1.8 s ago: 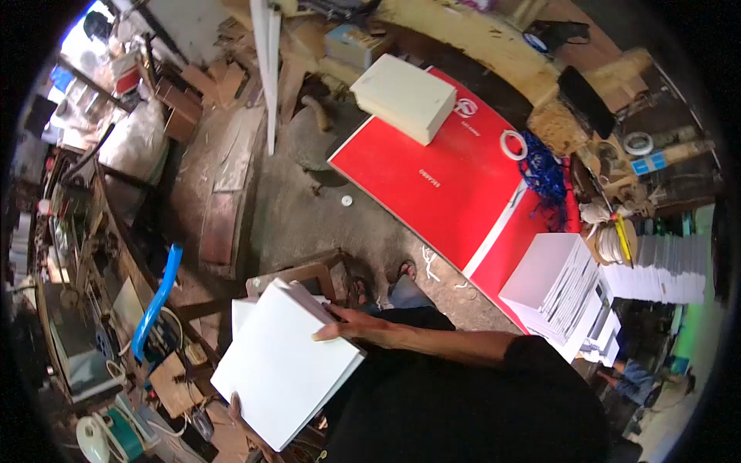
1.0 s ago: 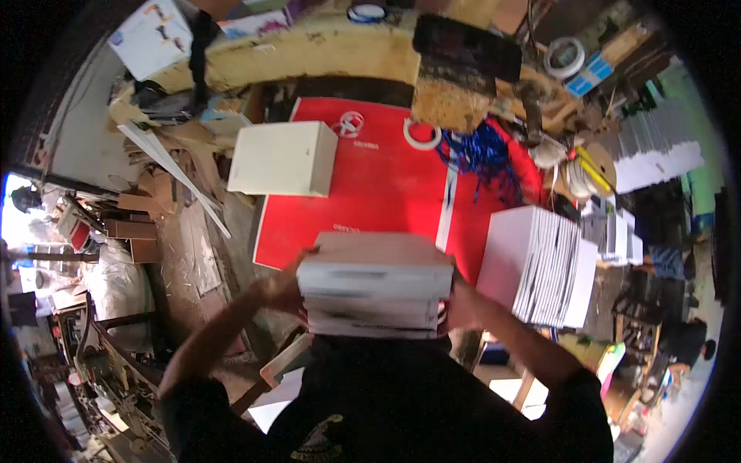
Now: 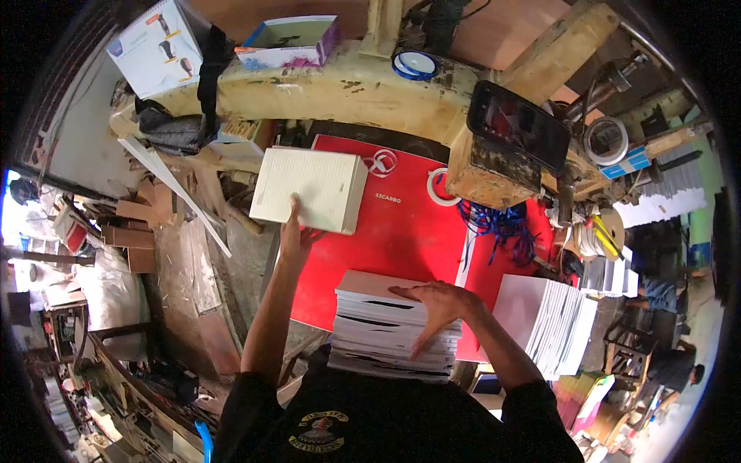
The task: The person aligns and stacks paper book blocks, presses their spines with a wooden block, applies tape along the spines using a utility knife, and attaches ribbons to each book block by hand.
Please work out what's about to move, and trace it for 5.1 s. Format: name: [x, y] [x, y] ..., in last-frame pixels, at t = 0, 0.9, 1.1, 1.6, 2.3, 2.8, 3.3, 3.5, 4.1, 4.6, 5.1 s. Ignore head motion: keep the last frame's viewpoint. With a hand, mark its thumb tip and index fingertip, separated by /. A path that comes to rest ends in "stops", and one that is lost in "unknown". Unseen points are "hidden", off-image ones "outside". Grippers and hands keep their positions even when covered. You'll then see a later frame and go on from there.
stack of white book blocks: [394, 326] [396, 323] [387, 315] [370, 323] [368, 328] [366, 326] [366, 328] stops
cream paper stack: [308, 190] [329, 141] stops
white book block: hidden hidden hidden hidden [378, 243] [388, 229] hidden hidden hidden hidden hidden
white book block: hidden hidden hidden hidden hidden [365, 259] [376, 240] [376, 240] hidden hidden hidden
white book block: hidden hidden hidden hidden hidden hidden hidden [368, 274] [388, 227] hidden hidden
white book block: hidden hidden hidden hidden hidden hidden hidden hidden [369, 267] [385, 232] [382, 198]
left hand: [293, 200]/[304, 200] [324, 283]/[344, 269] [318, 277]/[338, 259] [326, 295]/[318, 264] [371, 334]/[352, 291] [370, 336]/[350, 294] unknown
right hand: [418, 351]/[391, 284] [482, 312]/[485, 282] [458, 309]/[443, 287] [440, 285]/[426, 278] [397, 237]/[400, 214] [390, 264]/[385, 242] [383, 314]/[375, 288] [386, 285]/[381, 266] [394, 276]/[389, 253] [400, 270]/[387, 252] [399, 237]/[394, 221]

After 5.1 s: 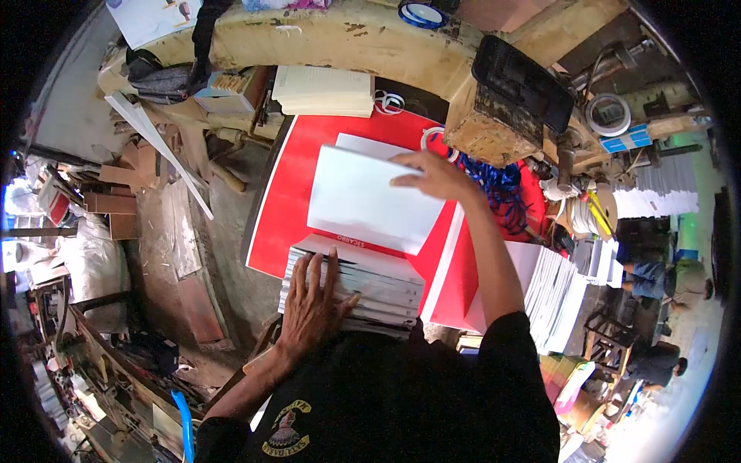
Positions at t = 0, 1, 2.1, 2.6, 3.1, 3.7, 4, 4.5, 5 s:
white book block: hidden hidden [355, 240] [374, 147] [379, 181] hidden hidden hidden hidden
white book block: hidden hidden hidden hidden [359, 256] [373, 203] [369, 183] [375, 181] hidden
white book block: hidden hidden hidden hidden hidden hidden hidden [346, 252] [373, 179]
left hand: [353, 298]/[331, 250] [345, 304]/[329, 256] [339, 306]/[321, 260] [335, 311]/[321, 265] [336, 313]/[322, 267] unknown
right hand: [393, 185]/[387, 170] [390, 210]/[374, 191] [375, 261]/[372, 228] [397, 198]/[385, 172] [367, 271]/[358, 244] [392, 193]/[381, 166] [398, 210]/[394, 151] [369, 263]/[363, 241] [381, 229]/[365, 194]

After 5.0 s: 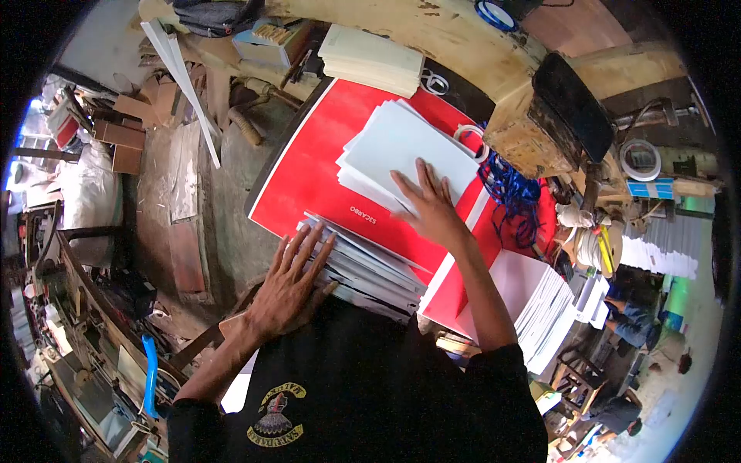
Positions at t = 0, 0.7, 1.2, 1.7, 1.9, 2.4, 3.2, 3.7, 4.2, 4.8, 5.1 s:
white book block: hidden [357, 225] [369, 224] [405, 174] [410, 159] hidden hidden hidden hidden hidden hidden
white book block: hidden hidden hidden hidden [377, 221] [385, 161] hidden hidden hidden hidden hidden
white book block: hidden hidden hidden hidden hidden hidden [401, 184] [400, 167] [400, 167] hidden hidden
white book block: hidden hidden hidden hidden hidden hidden hidden hidden [353, 255] [419, 149] [428, 157]
left hand: [333, 286]/[332, 237] [330, 287]/[336, 244] [329, 287]/[336, 246] [328, 286]/[331, 242] [317, 260]/[306, 226] [318, 247]/[298, 221] [319, 259]/[309, 226] [328, 252]/[300, 212] [328, 257]/[304, 216] [320, 265]/[300, 223] [321, 265]/[303, 222]
right hand: [401, 209]/[394, 170] [361, 286]/[362, 206] [370, 247]/[368, 215] [407, 199]/[402, 145] [387, 211]/[384, 167] [435, 188]/[432, 154] [437, 163]/[425, 147] [354, 268]/[349, 222] [361, 272]/[354, 232] [410, 203]/[394, 165] [345, 297]/[348, 245]

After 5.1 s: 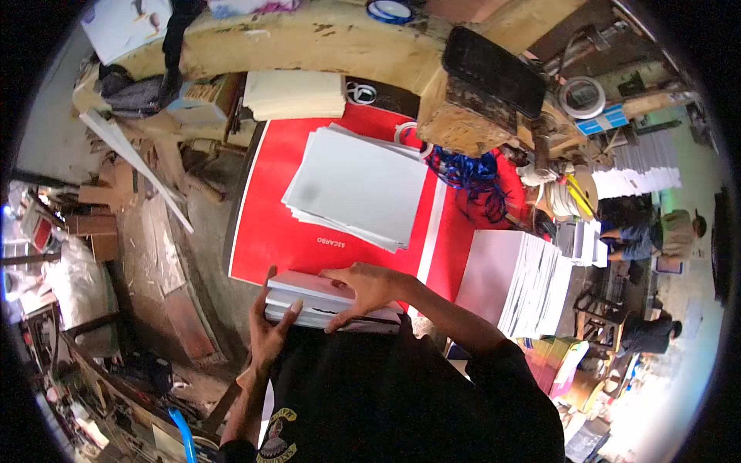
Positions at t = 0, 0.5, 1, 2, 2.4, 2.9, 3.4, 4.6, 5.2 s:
stack of white book blocks: [330, 304] [335, 310] [331, 305] [332, 308] [345, 305] [354, 254] [365, 194] [351, 222] [342, 258]
white book block: hidden [353, 243] [353, 199] hidden hidden hidden hidden hidden hidden
white book block: hidden hidden hidden [321, 272] [350, 196] hidden hidden hidden hidden
white book block: hidden hidden hidden hidden hidden [352, 221] [365, 194] hidden hidden
left hand: [299, 304]/[273, 269] [299, 306]/[273, 278] [297, 298]/[286, 285] [302, 312]/[264, 272] [321, 314]/[330, 300] [353, 180]/[336, 161] [324, 229]/[333, 196] [300, 163]/[317, 172] [291, 204]/[305, 221]
right hand: [330, 327]/[320, 278] [358, 227]/[350, 198] [325, 311]/[311, 269] [339, 281]/[331, 264] [374, 177]/[362, 132] [465, 176]/[423, 181] [434, 224]/[437, 208] [425, 233]/[393, 234] [423, 248]/[382, 256]

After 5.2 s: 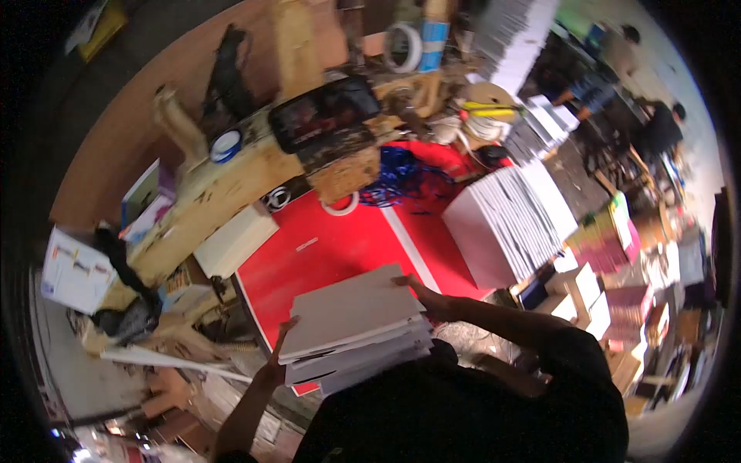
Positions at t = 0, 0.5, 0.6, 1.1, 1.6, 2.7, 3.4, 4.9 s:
stack of white book blocks: [353, 328] [352, 331] [352, 336] [352, 342] [353, 334] [352, 340] [353, 344] [379, 320]
left hand: [289, 321]/[311, 322] [284, 328]/[291, 324] [281, 339]/[284, 332] [279, 329]/[288, 323] [313, 331]/[289, 307] [279, 359]/[289, 338] [300, 372]/[308, 359] [330, 351]/[317, 277]
right hand: [396, 277]/[384, 301] [378, 255]/[360, 257] [384, 254]/[358, 271] [362, 295]/[371, 249] [362, 405]/[336, 381] [385, 271]/[365, 267] [400, 284]/[376, 284] [428, 361]/[433, 286]

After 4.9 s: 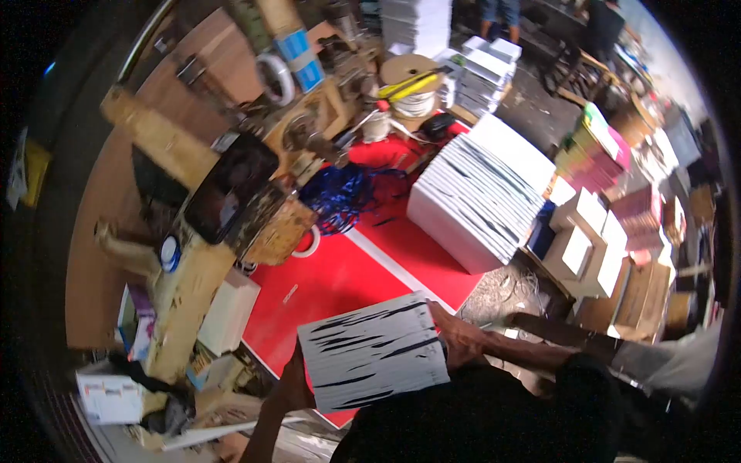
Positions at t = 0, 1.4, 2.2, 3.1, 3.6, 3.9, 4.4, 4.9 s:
stack of white book blocks: [373, 351] [445, 233] [415, 276] stops
second stack of white book blocks: hidden hidden [472, 458] [483, 461] [484, 458] [484, 457] [484, 461] outside
left hand: [339, 393]/[302, 331] [364, 188]/[392, 193] outside [497, 462]/outside [496, 456]/outside [495, 456]/outside [493, 459]/outside outside
right hand: [436, 371]/[414, 301] [506, 277]/[499, 261] [481, 271]/[474, 261] [473, 289]/[459, 278] [479, 294]/[462, 280] [480, 296]/[463, 281] [486, 298]/[465, 281] [483, 335]/[453, 318]

